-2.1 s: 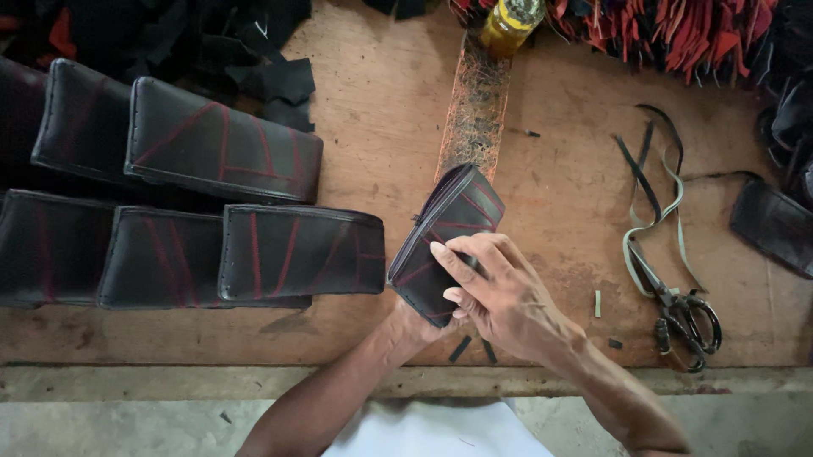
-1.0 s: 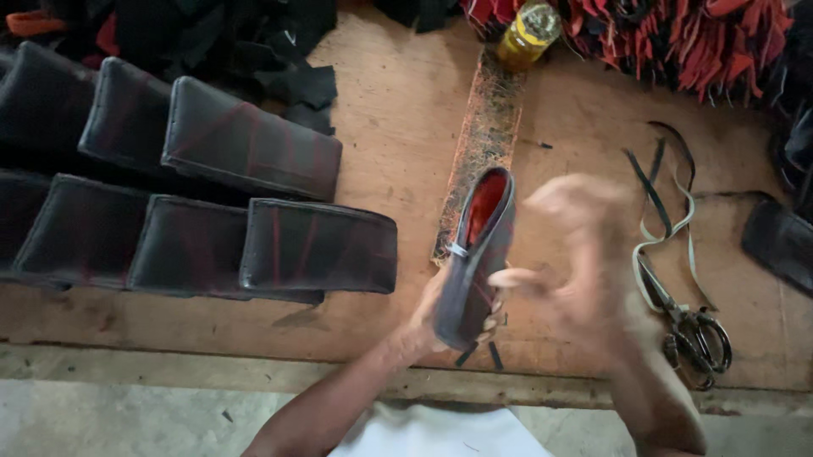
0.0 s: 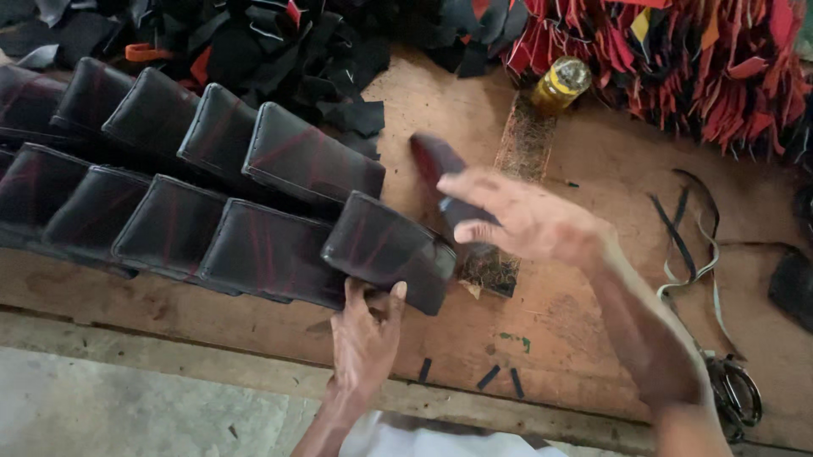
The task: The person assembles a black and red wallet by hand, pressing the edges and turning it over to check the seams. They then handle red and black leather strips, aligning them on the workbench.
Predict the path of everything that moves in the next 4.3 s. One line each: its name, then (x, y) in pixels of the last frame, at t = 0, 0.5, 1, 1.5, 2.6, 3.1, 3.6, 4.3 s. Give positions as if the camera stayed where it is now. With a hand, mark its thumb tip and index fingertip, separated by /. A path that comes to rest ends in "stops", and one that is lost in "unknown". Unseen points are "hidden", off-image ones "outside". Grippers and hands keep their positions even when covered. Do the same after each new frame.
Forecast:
black wallet with red stitching: (451, 187) (471, 214) (483, 197) (470, 189) (534, 256) (504, 244) (386, 189) (404, 189)
black wallet with red stitching: (389, 250) (398, 286) (408, 250) (391, 259) (448, 250) (427, 277) (346, 256) (358, 247)
left hand: (401, 287)/(377, 280) (383, 310)/(360, 280) (427, 290)/(395, 260) (418, 287)/(381, 250) (463, 295)/(449, 233) (454, 311)/(433, 263) (388, 292)/(294, 266) (578, 286)/(596, 241)
right hand: (460, 233)/(440, 183) (473, 214)/(419, 177) (521, 231)/(530, 200) (475, 211)/(496, 203) (546, 288)/(547, 267) (516, 264)/(526, 184) (396, 216)/(379, 140) (545, 173)/(551, 115)

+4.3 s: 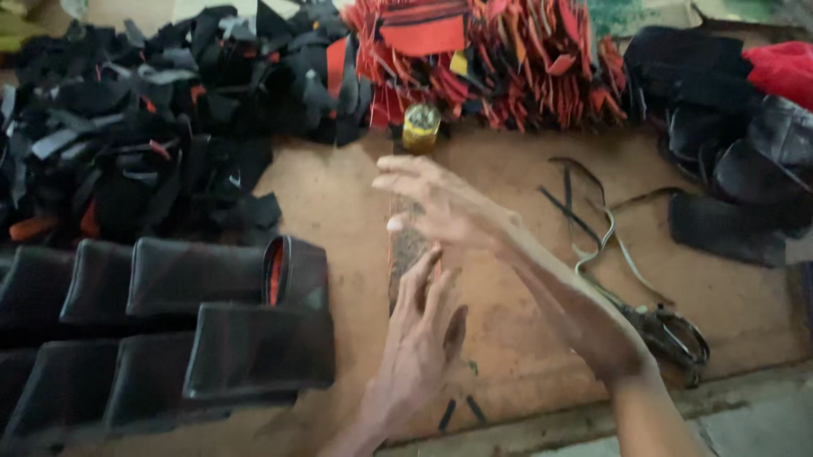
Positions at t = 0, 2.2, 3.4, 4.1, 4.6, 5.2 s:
stack of red and black leather pieces: (423, 28) (435, 257) (497, 305) (516, 303) (523, 301) (516, 308)
worn rectangular block: (414, 239) (414, 239) (424, 228) (437, 217) (423, 152) (428, 165)
yellow glue jar: (420, 128) (420, 128) (420, 128) (420, 128) (420, 128) (450, 185)
left hand: (457, 317)/(450, 274) (410, 253)/(412, 244) (452, 288)/(416, 242) (428, 252)/(428, 205) (520, 189)/(543, 136) (473, 204)/(455, 162)
right hand: (393, 228)/(378, 179) (426, 44)/(429, 27) (518, 292)/(516, 287) (534, 286)/(533, 286) (536, 283)/(537, 283) (533, 292)/(536, 289)

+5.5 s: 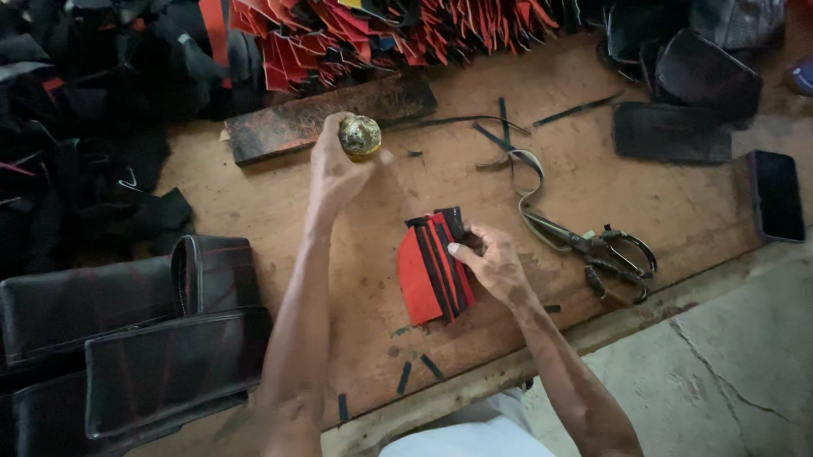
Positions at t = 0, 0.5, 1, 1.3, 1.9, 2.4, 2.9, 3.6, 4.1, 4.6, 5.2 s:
stack of red and black leather pieces: (433, 268) (429, 275) (440, 284) stops
bunch of thin leather strips: (514, 155) (514, 155) (514, 155) (536, 143) (540, 150) (597, 92) (582, 95) (527, 155) (467, 163) (522, 178) (535, 182)
metal scissors: (600, 253) (600, 253) (600, 253) (610, 241) (634, 237) stops
left hand: (384, 157)/(352, 118) (394, 176)/(368, 124) (469, 142)/(473, 108) (485, 121)/(476, 114) (487, 148)/(493, 136) (490, 173)/(527, 100) (549, 149)/(543, 96) (490, 30)/(475, 2) (447, 80)/(425, 58) (535, 128)/(523, 129) (529, 69)/(521, 92)
right hand: (452, 247)/(449, 233) (446, 252)/(445, 239) (502, 265)/(500, 244) (594, 247)/(608, 214) (543, 146)/(546, 151) (577, 104)/(572, 108) (548, 112)/(542, 114) (522, 255)/(515, 258) (547, 288)/(544, 296) (550, 191)/(542, 185) (530, 253)/(517, 234)

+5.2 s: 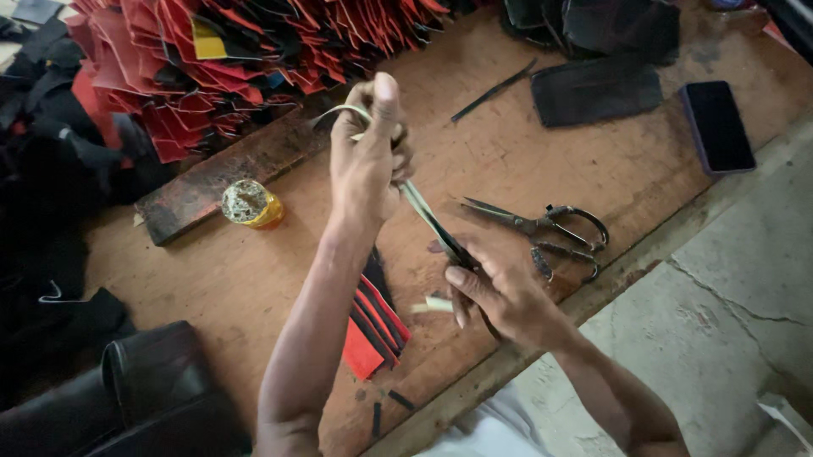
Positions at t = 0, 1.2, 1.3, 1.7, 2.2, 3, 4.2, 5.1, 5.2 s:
stack of red and black leather pieces: (376, 322) (376, 322) (376, 322) (376, 322) (376, 322) (357, 325) (260, 380) stops
bunch of thin leather strips: (422, 209) (420, 226) (421, 227) (423, 237) (426, 235) (411, 217) stops
thin black leather strip: (494, 90) (418, 103) (408, 121) (412, 150) stops
red leather strip: hidden hidden hidden hidden hidden hidden (314, 327) (294, 299) (295, 291)
tapered black leather piece: hidden hidden hidden hidden hidden hidden (330, 312) (339, 295) (363, 309)
left hand: (380, 89)/(388, 110) (398, 184)/(388, 149) (384, 182)/(389, 124) (417, 213)/(420, 181) (368, 273)/(340, 228) (360, 305)/(330, 272) (291, 309)/(316, 287) (286, 319)/(225, 278) (294, 323)/(246, 276)
right hand: (447, 274)/(435, 252) (429, 162)/(424, 140) (427, 173)/(415, 161) (484, 217)/(488, 200) (472, 306)/(449, 289) (362, 280)/(358, 260) (333, 365)/(329, 360) (342, 306)/(332, 278) (344, 296)/(336, 277)

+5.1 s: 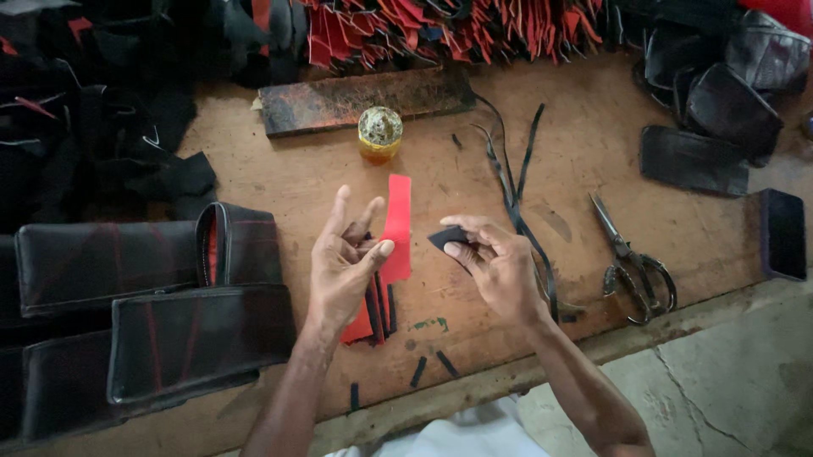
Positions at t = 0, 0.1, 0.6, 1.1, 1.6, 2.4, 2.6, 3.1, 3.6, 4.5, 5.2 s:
red leather strip: (398, 228) (399, 222) (414, 282) (413, 275) (415, 274) (427, 284) (429, 284) (430, 284) (432, 283) (438, 293) (438, 288)
tapered black leather piece: (448, 239) (461, 260) (449, 268) (443, 274) (447, 277) (462, 286) (466, 287) (463, 288) stops
left hand: (389, 242)/(340, 186) (394, 248)/(356, 193) (414, 259)/(412, 234) (409, 245)/(412, 235) (411, 244)/(414, 236) (423, 256)/(426, 242) (424, 258)/(427, 243) (425, 256)/(428, 243) (431, 258)/(433, 244) (432, 262)/(437, 257) (433, 262)/(434, 250)
right hand: (448, 248)/(447, 222) (449, 242)/(446, 223) (441, 236)/(441, 219) (433, 243)/(432, 226) (434, 246)/(431, 231) (447, 249)/(445, 247) (448, 248)/(444, 247) (447, 253)/(446, 249) (442, 255)/(445, 253) (445, 258)/(443, 260) (441, 249)/(447, 250)

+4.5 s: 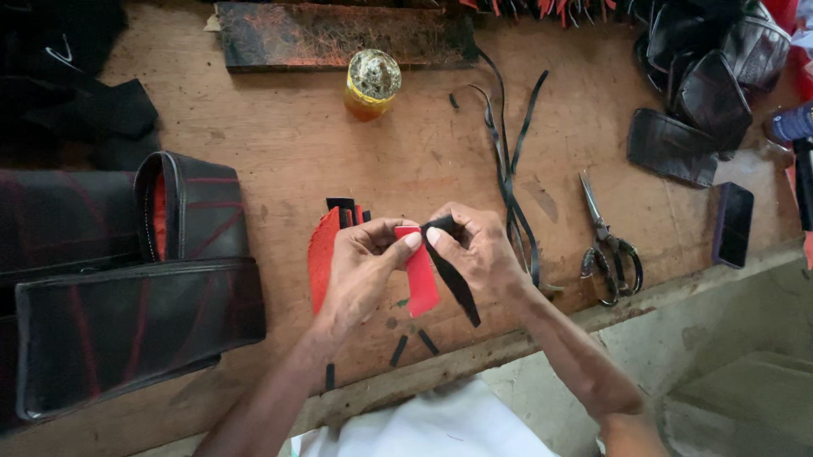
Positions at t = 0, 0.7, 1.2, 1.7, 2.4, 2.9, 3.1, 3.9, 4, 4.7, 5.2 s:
red leather strip: (418, 270) (420, 265) (416, 257) (411, 253) (411, 237) (411, 245) (412, 241) (404, 224) (405, 221) (408, 236) (406, 219)
tapered black leather piece: (451, 270) (447, 272) (451, 258) (443, 260) (442, 253) (448, 239) (445, 246) (433, 233) (437, 230) (436, 232) (434, 219)
left hand: (415, 236)/(420, 230) (417, 236)/(419, 223) (416, 231)/(416, 211) (416, 229)/(410, 213) (415, 236)/(411, 205) (415, 240)/(420, 217) (414, 239)/(417, 214) (408, 226)/(411, 197) (416, 239)/(415, 200) (420, 242)/(417, 205) (415, 234)/(411, 195)

